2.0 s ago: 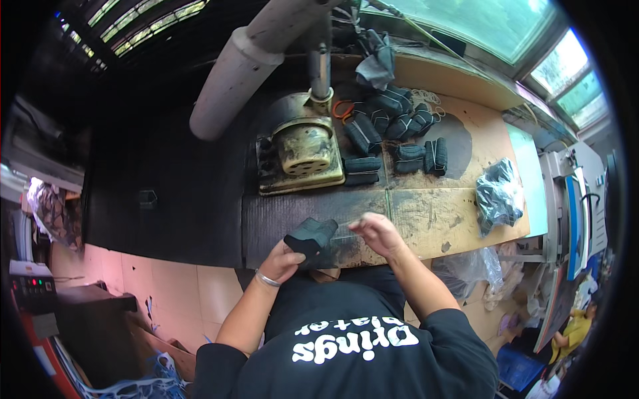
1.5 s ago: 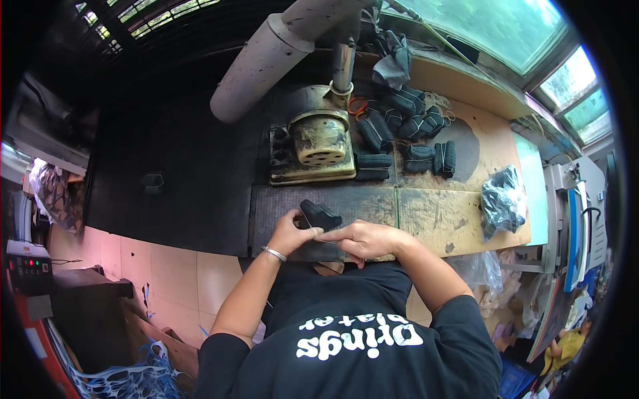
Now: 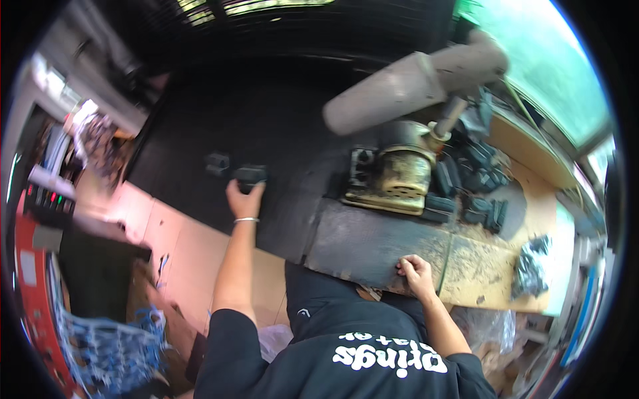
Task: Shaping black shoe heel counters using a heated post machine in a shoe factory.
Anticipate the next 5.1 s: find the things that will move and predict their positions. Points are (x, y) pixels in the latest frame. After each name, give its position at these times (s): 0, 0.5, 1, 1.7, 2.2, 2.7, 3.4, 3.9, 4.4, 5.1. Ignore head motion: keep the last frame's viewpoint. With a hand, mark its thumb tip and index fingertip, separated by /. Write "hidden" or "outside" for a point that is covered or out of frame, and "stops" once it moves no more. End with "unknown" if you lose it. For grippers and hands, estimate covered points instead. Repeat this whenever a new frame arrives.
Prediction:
banded bundle of black heel counters: (251, 178) (232, 168) (238, 169) stops
stack of black heel counters: (437, 208) (437, 208) (428, 232) (386, 257) (399, 249) (385, 253) (380, 239) (379, 237) (387, 239) (392, 242)
white rubber band: (434, 208) (434, 208) (427, 230) (383, 256) (395, 248) (383, 251) (386, 242) (381, 237) (387, 239) (392, 241)
left hand: (260, 184)/(236, 179) (243, 180)/(218, 178) (363, 253)/(359, 228) (367, 270)/(382, 235) (391, 265)/(392, 229) (380, 254)/(375, 240) (385, 249)/(361, 228) (374, 237)/(366, 229) (375, 233)/(384, 235) (387, 245)/(384, 238)
right hand: (403, 261)/(399, 262) (429, 215)/(462, 201) (433, 240)/(447, 223) (387, 277)/(398, 235) (410, 258)/(411, 250) (411, 257)/(412, 254) (397, 250)/(399, 250) (398, 252)/(399, 248) (396, 250)/(399, 247) (401, 257)/(404, 255)

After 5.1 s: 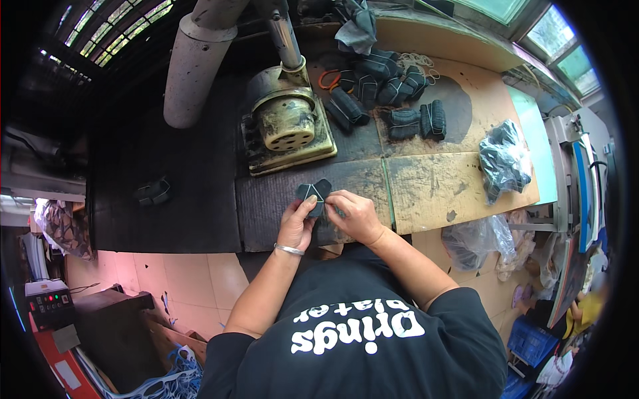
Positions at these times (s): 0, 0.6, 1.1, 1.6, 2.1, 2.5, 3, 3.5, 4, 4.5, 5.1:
stack of black heel counters: (313, 196) (299, 191) (303, 200) (304, 201) (318, 199) (319, 218) (314, 203) (314, 204) (305, 197) (299, 195) (307, 201)
white rubber band: (316, 195) (308, 188) (303, 197) (304, 198) (319, 203) (316, 218) (319, 203) (320, 202) (314, 195) (307, 195) (309, 198)
left hand: (312, 200)/(311, 193) (316, 206)/(277, 188) (306, 214)/(292, 202) (308, 215)/(297, 207) (316, 231)/(284, 191) (313, 232)/(314, 184) (319, 213)/(309, 198) (321, 214)/(310, 202) (322, 216)/(287, 191) (317, 213)/(285, 191) (307, 206)/(315, 201)
right hand: (331, 207)/(332, 204) (324, 201)/(328, 198) (324, 208)/(321, 195) (318, 219)/(318, 197) (330, 225)/(332, 180) (336, 233)/(315, 192) (338, 201)/(336, 194) (336, 206)/(337, 201) (331, 207)/(333, 204) (333, 211)/(334, 204) (325, 205)/(326, 200)

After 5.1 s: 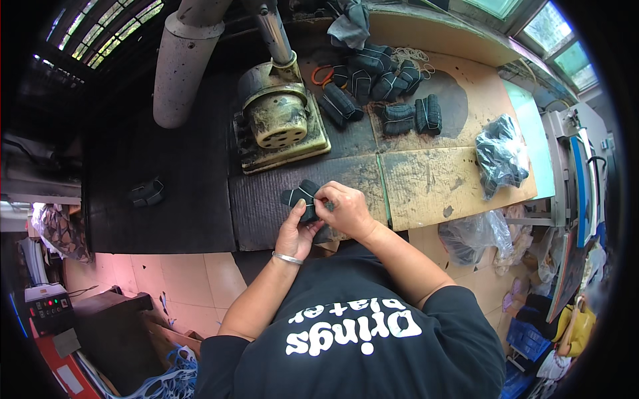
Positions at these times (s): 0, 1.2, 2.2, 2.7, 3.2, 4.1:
stack of black heel counters: (302, 199) (299, 199) (316, 215) (307, 200) (315, 201) (315, 210)
white rubber band: (303, 196) (307, 202) (332, 198) (322, 188) (320, 189) (378, 150)
left hand: (301, 203)/(309, 198) (275, 200)/(299, 190) (308, 232)/(309, 199) (313, 226)/(298, 181) (309, 222)/(301, 188) (313, 228)/(306, 191)
right hand: (319, 202)/(320, 196) (328, 185)/(323, 185) (336, 190)/(342, 196) (331, 169)/(330, 174) (336, 155)/(333, 159) (324, 198)/(316, 182)

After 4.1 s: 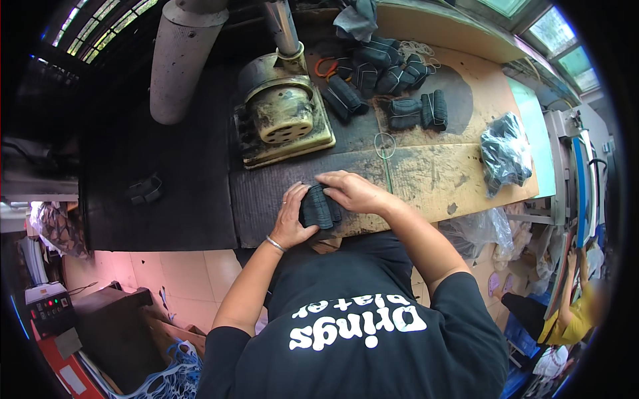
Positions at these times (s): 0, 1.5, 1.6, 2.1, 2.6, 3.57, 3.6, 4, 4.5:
stack of black heel counters: (318, 206) (323, 213) (327, 211) (357, 174) (367, 142) (361, 123) (360, 122) (360, 123) (364, 139)
white rubber band: (384, 146) (384, 146) (384, 146) (380, 147) (419, 142) stops
left hand: (316, 224)/(309, 188) (318, 230)/(318, 194) (322, 228)/(320, 192) (360, 197)/(345, 159) (368, 162)/(353, 122) (358, 150)/(347, 122) (358, 150)/(347, 122) (358, 150)/(349, 121) (360, 154)/(357, 128)
right hand: (328, 194)/(320, 178) (317, 193)/(318, 187) (319, 186)/(322, 182) (390, 143)/(395, 143) (390, 166)/(391, 138) (364, 148)/(375, 122) (364, 147)/(375, 121) (366, 146)/(372, 121) (370, 153)/(374, 129)

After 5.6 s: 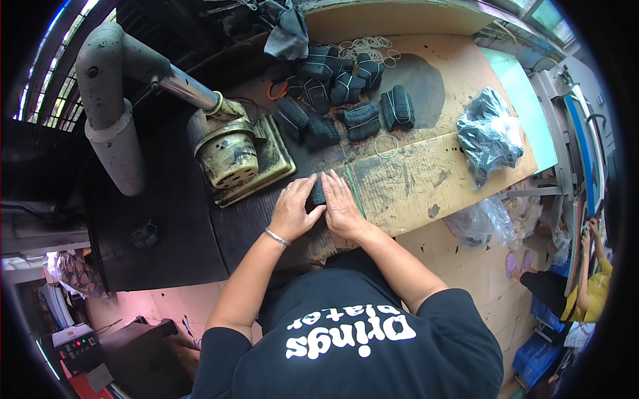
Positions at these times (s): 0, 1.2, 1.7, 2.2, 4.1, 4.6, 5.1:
stack of black heel counters: (318, 195) (295, 207) (262, 225) (222, 222) (139, 180) (133, 186) (129, 189)
left hand: (321, 208)/(315, 176) (284, 222)/(288, 207) (250, 240)/(258, 230) (218, 241)/(221, 230) (145, 193)/(148, 185) (138, 199)/(140, 192) (134, 204)/(136, 194)
right hand: (328, 205)/(325, 175) (302, 216)/(300, 207) (282, 216)/(280, 213) (278, 211)/(284, 189) (303, 204)/(298, 194) stops

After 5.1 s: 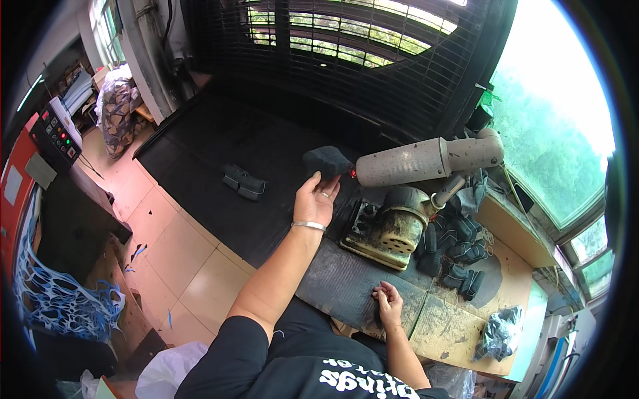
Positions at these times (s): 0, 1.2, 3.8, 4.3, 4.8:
stack of black heel counters: (326, 162) (329, 174) (337, 185) (334, 168) (340, 182)
left hand: (318, 173)/(324, 169) (313, 189)/(320, 187) (320, 197)/(329, 190) (323, 180)/(326, 180) (322, 194)/(329, 195)

